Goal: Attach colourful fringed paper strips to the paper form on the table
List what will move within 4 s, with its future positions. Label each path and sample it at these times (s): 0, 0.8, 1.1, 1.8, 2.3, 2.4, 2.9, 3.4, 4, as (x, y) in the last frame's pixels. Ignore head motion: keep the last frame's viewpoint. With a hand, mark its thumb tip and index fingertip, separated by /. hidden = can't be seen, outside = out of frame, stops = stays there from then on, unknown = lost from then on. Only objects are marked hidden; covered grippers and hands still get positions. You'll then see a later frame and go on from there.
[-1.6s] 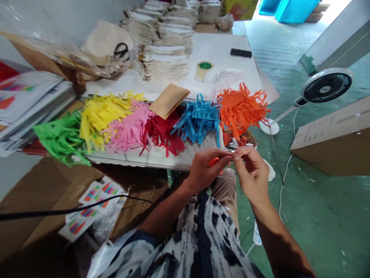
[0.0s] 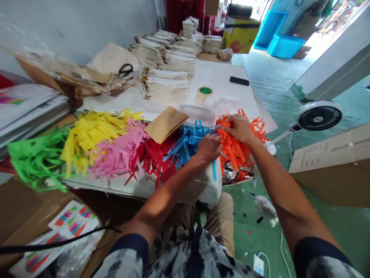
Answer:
orange fringed paper tassel: (281, 162) (267, 163) stops
orange fringed paper sheet: (230, 139) (230, 139) (230, 139) (230, 139) (230, 139) (230, 139) (229, 132) (233, 135) (355, 85)
left hand: (220, 144)/(223, 144) (212, 144)/(218, 138) (213, 143)/(219, 138) (218, 138)/(223, 134) (216, 137)/(220, 134) (215, 135)/(218, 132) (219, 126)/(220, 127) (219, 127)/(222, 126) (217, 105)/(222, 102)
right hand: (223, 126)/(225, 122) (208, 120)/(205, 120) (209, 119)/(211, 121) (261, 204)/(271, 212) (221, 126)/(222, 122) (222, 125)/(223, 125) (226, 121)/(226, 122) (227, 113)/(230, 117) outside

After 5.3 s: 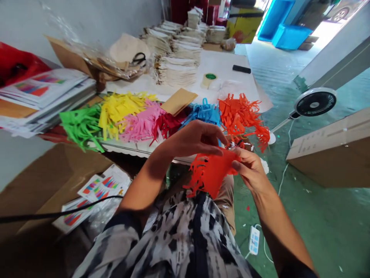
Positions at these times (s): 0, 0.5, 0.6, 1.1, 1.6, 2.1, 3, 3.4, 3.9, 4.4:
orange fringed paper sheet: (214, 168) (215, 166) (214, 158) (216, 153) (215, 151) (211, 146) (214, 149) (215, 147) stops
left hand: (226, 154)/(228, 147) (212, 166)/(214, 158) (209, 161)/(211, 149) (214, 168)/(221, 155) (208, 164)/(213, 162) (204, 157)/(210, 155) (208, 160)/(208, 160) (207, 150)/(203, 151) (209, 150)/(202, 151) (207, 147)/(202, 149)
right hand: (229, 163)/(225, 162) (223, 160)/(230, 165) (222, 155)/(228, 158) (222, 150)/(223, 142) (222, 166)/(216, 163) (227, 163)/(220, 156) (226, 163)/(223, 164) (224, 157)/(227, 160) stops

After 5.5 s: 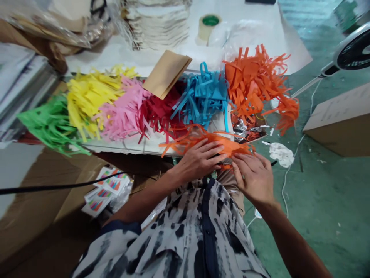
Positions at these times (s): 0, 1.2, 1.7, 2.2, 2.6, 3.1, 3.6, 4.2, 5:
orange fringed paper sheet: (224, 147) (218, 150) (215, 151) (215, 150) (223, 152) (211, 149) (221, 150) (217, 149) (213, 148)
left hand: (221, 167)/(227, 156) (213, 162)/(220, 157) (205, 148)/(202, 149) (205, 146)/(200, 148) (213, 152)/(221, 152) (185, 146)/(191, 149) (217, 151)/(217, 151) (207, 145)/(202, 146) (193, 142)/(196, 149)
right hand: (234, 164)/(231, 158) (227, 169)/(222, 161) (227, 154)/(230, 156) (226, 152)/(231, 154) (240, 155)/(241, 146) (234, 164)/(227, 159) (229, 158)/(226, 153) (230, 151)/(234, 154) (236, 158)/(229, 152)

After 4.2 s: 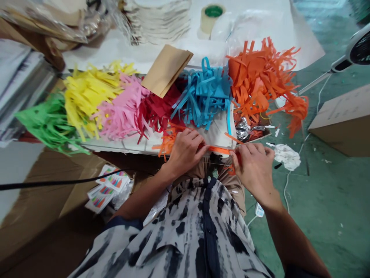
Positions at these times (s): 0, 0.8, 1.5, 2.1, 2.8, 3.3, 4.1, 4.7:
orange fringed paper sheet: (219, 150) (215, 149) (223, 149) (219, 148) (216, 156) (215, 177) (227, 177) (203, 153)
left hand: (208, 146)/(202, 147) (193, 143)/(197, 149) (217, 149)/(216, 149) (212, 145)/(208, 145) (211, 165)/(218, 161) (235, 169)/(239, 162) (259, 160)/(245, 157) (216, 125)/(209, 120)
right hand: (232, 152)/(236, 155) (239, 160)/(231, 154) (231, 152)/(230, 151) (231, 149)/(233, 150) (222, 165)/(219, 161) (244, 161)/(241, 166) (250, 144)/(246, 146) (226, 51)/(220, 56)

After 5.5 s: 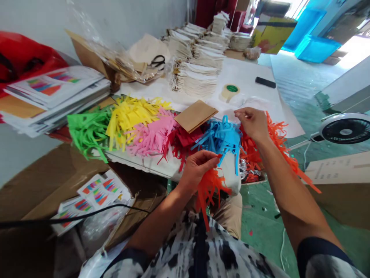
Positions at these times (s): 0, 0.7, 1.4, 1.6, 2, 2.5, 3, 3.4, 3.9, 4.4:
orange fringed paper sheet: (209, 182) (243, 228) (247, 230) (248, 230) (252, 238) (256, 237) (255, 242) (265, 213) (353, 157) (292, 166)
left hand: (222, 159)/(218, 159) (263, 200)/(254, 195) (269, 204)/(262, 201) (271, 208)/(263, 202) (274, 209)/(265, 203) (275, 212)/(257, 195) (271, 210)/(261, 211) (267, 202)/(259, 208) (251, 197)/(247, 201) (249, 199)/(243, 203)
right hand: (237, 114)/(233, 113) (264, 190)/(264, 195) (265, 196)/(265, 199) (267, 199)/(267, 203) (268, 204)/(270, 205) (267, 201)/(266, 199) (264, 202)/(265, 204) (263, 200)/(253, 190) (318, 150)/(312, 143) (272, 172)/(263, 171)

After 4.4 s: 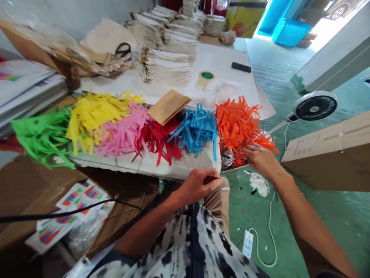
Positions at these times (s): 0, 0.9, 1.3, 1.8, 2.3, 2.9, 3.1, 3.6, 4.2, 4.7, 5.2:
blue fringed paper sheet: (198, 127) (198, 127) (198, 127) (198, 127) (197, 126) (199, 119) (205, 107) (210, 87) (238, 265) (201, 216) (206, 176)
left hand: (221, 181)/(217, 186) (187, 123)/(189, 119) (191, 125)/(195, 121) (189, 127)/(193, 124) (184, 124)/(188, 121) (190, 116)/(191, 104) (187, 114)/(188, 104) (192, 94)/(191, 83) (225, 212)/(214, 205) (195, 188)/(192, 177) (201, 187)/(208, 173)
right hand: (246, 154)/(239, 154) (209, 123)/(210, 125) (244, 163)/(245, 161) (246, 166)/(249, 165) (208, 128)/(207, 129) (212, 99)/(212, 100) (217, 80)/(218, 83) (246, 72)/(241, 77) (273, 214)/(250, 196) (223, 195)/(234, 201) (219, 170)/(222, 163)

